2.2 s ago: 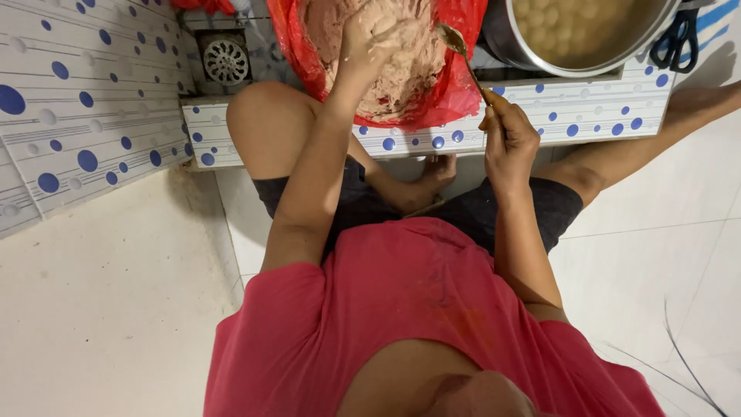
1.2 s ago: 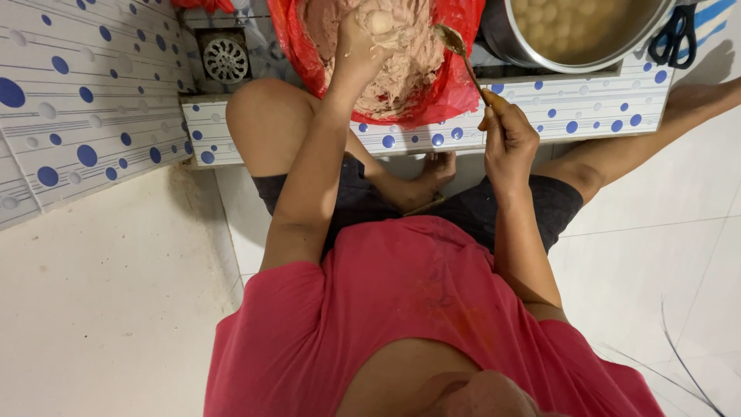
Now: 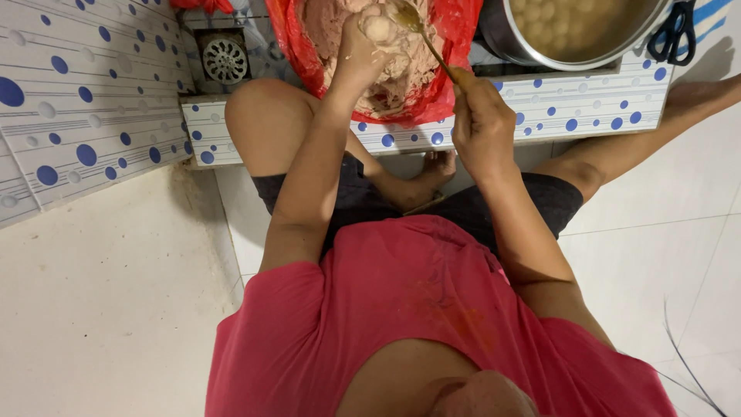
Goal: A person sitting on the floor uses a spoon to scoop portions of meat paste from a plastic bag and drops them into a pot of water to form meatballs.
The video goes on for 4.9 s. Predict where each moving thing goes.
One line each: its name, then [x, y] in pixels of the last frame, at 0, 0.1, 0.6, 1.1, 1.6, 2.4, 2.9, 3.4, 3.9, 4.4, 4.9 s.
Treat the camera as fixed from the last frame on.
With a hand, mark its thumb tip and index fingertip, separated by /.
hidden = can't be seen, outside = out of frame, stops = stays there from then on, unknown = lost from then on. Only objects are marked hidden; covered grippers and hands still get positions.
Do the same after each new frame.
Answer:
gold metal spoon: [433, 50] [429, 44] [419, 58] [502, 47] [615, 40] [571, 37] [592, 32] [565, 48] [555, 60] [536, 77] [493, 72]
pale pink meatball: [376, 28] [374, 26] [385, 32] [482, 8] [605, 20] hidden hidden hidden hidden hidden hidden
left hand: [403, 42]/[380, 14] [400, 47]/[369, 13] [397, 47]/[398, 33] [383, 40]/[390, 37] [375, 45]/[379, 45] [400, 31]/[378, 45] [386, 36]/[378, 44] [397, 38]/[379, 10] [385, 38]/[380, 19] [385, 11]/[349, 1] [390, 37]/[365, 13]
right hand: [461, 89]/[452, 69] [457, 84]/[448, 64] [441, 88]/[433, 69] [516, 87]/[517, 96] [613, 69]/[608, 59] [578, 60]/[572, 52] [596, 88]/[601, 45] [566, 81]/[565, 62] [556, 93]/[553, 75] [537, 105]/[535, 91] [501, 104]/[496, 87]

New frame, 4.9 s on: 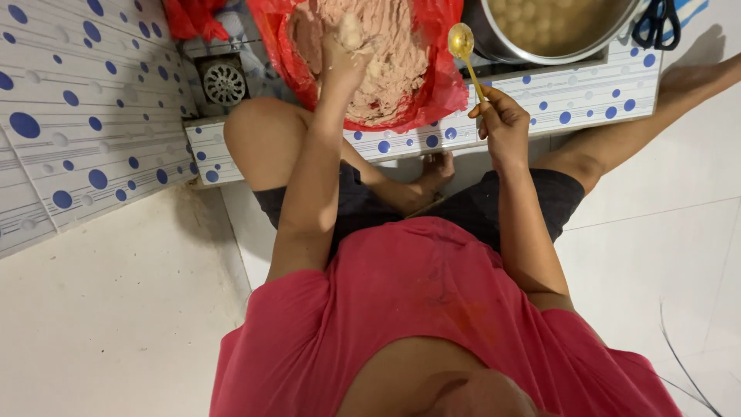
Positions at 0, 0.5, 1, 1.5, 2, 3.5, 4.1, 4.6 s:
gold metal spoon: [472, 72] [470, 71] [476, 72] [474, 73] [475, 74] [475, 74] [458, 61] [397, 47]
pale pink meatball: [350, 30] [353, 35] [356, 39] [354, 38] [353, 36] [357, 44] stops
left hand: [372, 48]/[347, 28] [377, 38]/[372, 24] [374, 61]/[355, 28] [384, 46]/[381, 29] [387, 44]/[371, 41] [377, 58]/[363, 30] [382, 54]/[373, 25] [382, 67]/[361, 37]
right hand: [483, 101]/[478, 86] [482, 100]/[477, 86] [486, 101]/[481, 87] [485, 102]/[481, 87] [486, 102]/[481, 88] [486, 102]/[481, 89] [479, 93]/[471, 76] [438, 77]/[421, 59]

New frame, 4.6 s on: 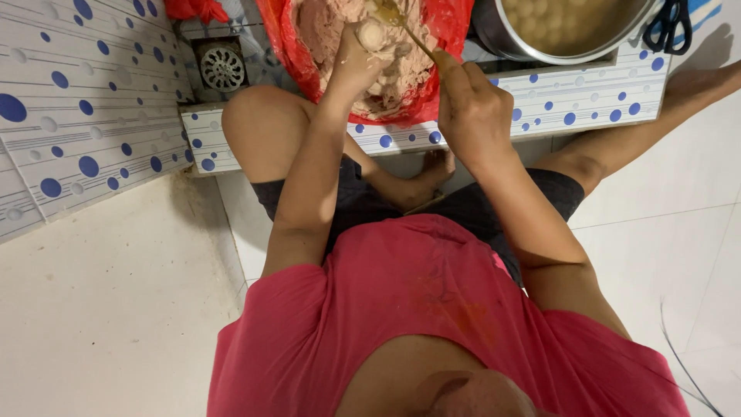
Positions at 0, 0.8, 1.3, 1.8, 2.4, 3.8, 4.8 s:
gold metal spoon: [413, 37] [424, 79] [590, 27] [556, 38] [426, 95] [498, 137] [499, 129]
pale pink meatball: [372, 34] [397, 54] [588, 0] hidden hidden hidden hidden
left hand: [392, 57]/[371, 24] [386, 58]/[390, 41] [373, 48]/[372, 55] [385, 44]/[377, 45] [414, 58]/[418, 45] [346, 51]/[353, 19] [409, 67]/[385, 28]
right hand: [454, 71]/[438, 51] [454, 97]/[443, 90] [591, 64]/[588, 44] [555, 66]/[552, 62] [438, 114]/[432, 106] [503, 158]/[498, 148] [504, 149]/[500, 142]

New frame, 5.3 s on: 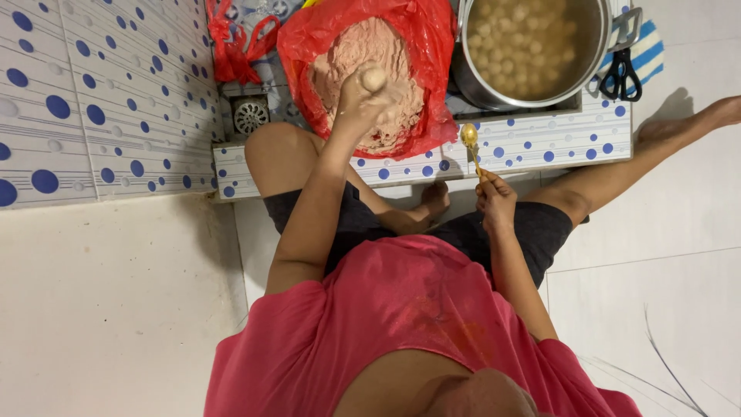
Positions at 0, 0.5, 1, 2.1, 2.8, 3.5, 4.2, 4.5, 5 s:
gold metal spoon: [476, 159] [475, 158] [474, 157] [454, 122] [404, 111] [502, 78] [521, 53] [424, 113] [414, 126]
pale pink meatball: [374, 79] [376, 88] [376, 86] [375, 96] [377, 100] hidden hidden hidden hidden
left hand: [394, 92]/[384, 78] [395, 105]/[382, 78] [383, 83]/[374, 81] [399, 111]/[389, 86] [396, 116]/[382, 99] [391, 101]/[381, 109] [388, 101]/[374, 98] [385, 101]/[368, 85] [401, 99]/[402, 89]
right hand: [482, 176]/[478, 170] [482, 177]/[478, 171] [482, 176]/[478, 170] [474, 152]/[469, 139] [434, 140]/[422, 122] [512, 96]/[504, 93] [526, 50]/[516, 57] [439, 130]/[432, 134] [430, 138]/[423, 134]

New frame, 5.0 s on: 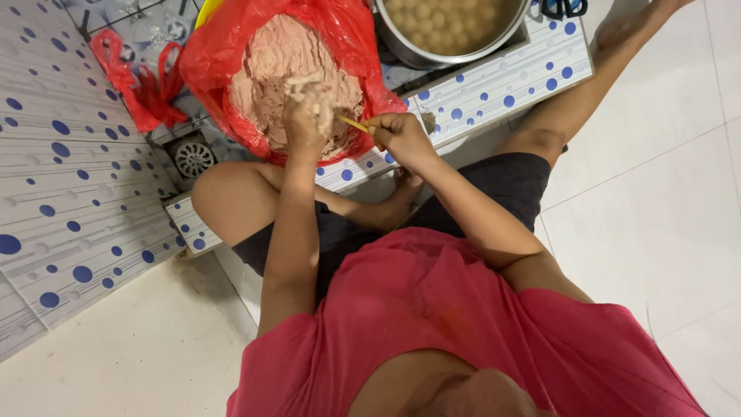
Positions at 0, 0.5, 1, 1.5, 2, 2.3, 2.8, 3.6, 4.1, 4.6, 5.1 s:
gold metal spoon: [351, 122] [404, 75] [409, 98] [406, 97] [403, 94] [402, 95] [403, 95] [403, 95] [402, 95] [382, 92] [321, 103]
left hand: [327, 97]/[323, 86] [297, 101]/[255, 87] [307, 96]/[301, 86] [323, 100]/[305, 94] [319, 107]/[313, 92] [322, 109]/[300, 92] [317, 109]/[310, 87] [316, 106]/[309, 91] [322, 103]/[305, 93] [330, 106]/[314, 90] [331, 108]/[302, 96]
right hand: [372, 128]/[363, 127] [421, 94]/[413, 88] [428, 114]/[417, 110] [424, 113]/[416, 107] [422, 112]/[416, 106] [421, 113]/[415, 107] [421, 113]/[415, 107] [422, 113]/[415, 107] [422, 113]/[415, 107] [407, 113]/[398, 104] [357, 122]/[339, 109]

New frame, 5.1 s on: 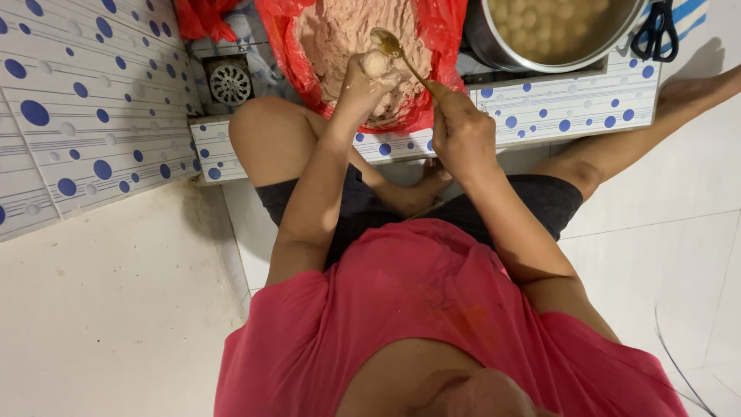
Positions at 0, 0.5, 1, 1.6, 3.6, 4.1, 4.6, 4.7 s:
gold metal spoon: [412, 70] [415, 94] [532, 22] [511, 23] [470, 106] [465, 107] stops
pale pink meatball: [375, 64] [390, 72] hidden hidden hidden hidden hidden hidden
left hand: [401, 78]/[374, 56] [390, 78]/[393, 72] [379, 70]/[380, 76] [388, 65]/[375, 66] [359, 38]/[354, 28] [382, 73]/[378, 59] [385, 67]/[362, 47] [387, 70]/[384, 48]
right hand: [441, 101]/[429, 82] [438, 113]/[428, 109] [538, 28]/[529, 36] [519, 16]/[508, 34] [488, 127]/[478, 120] stops

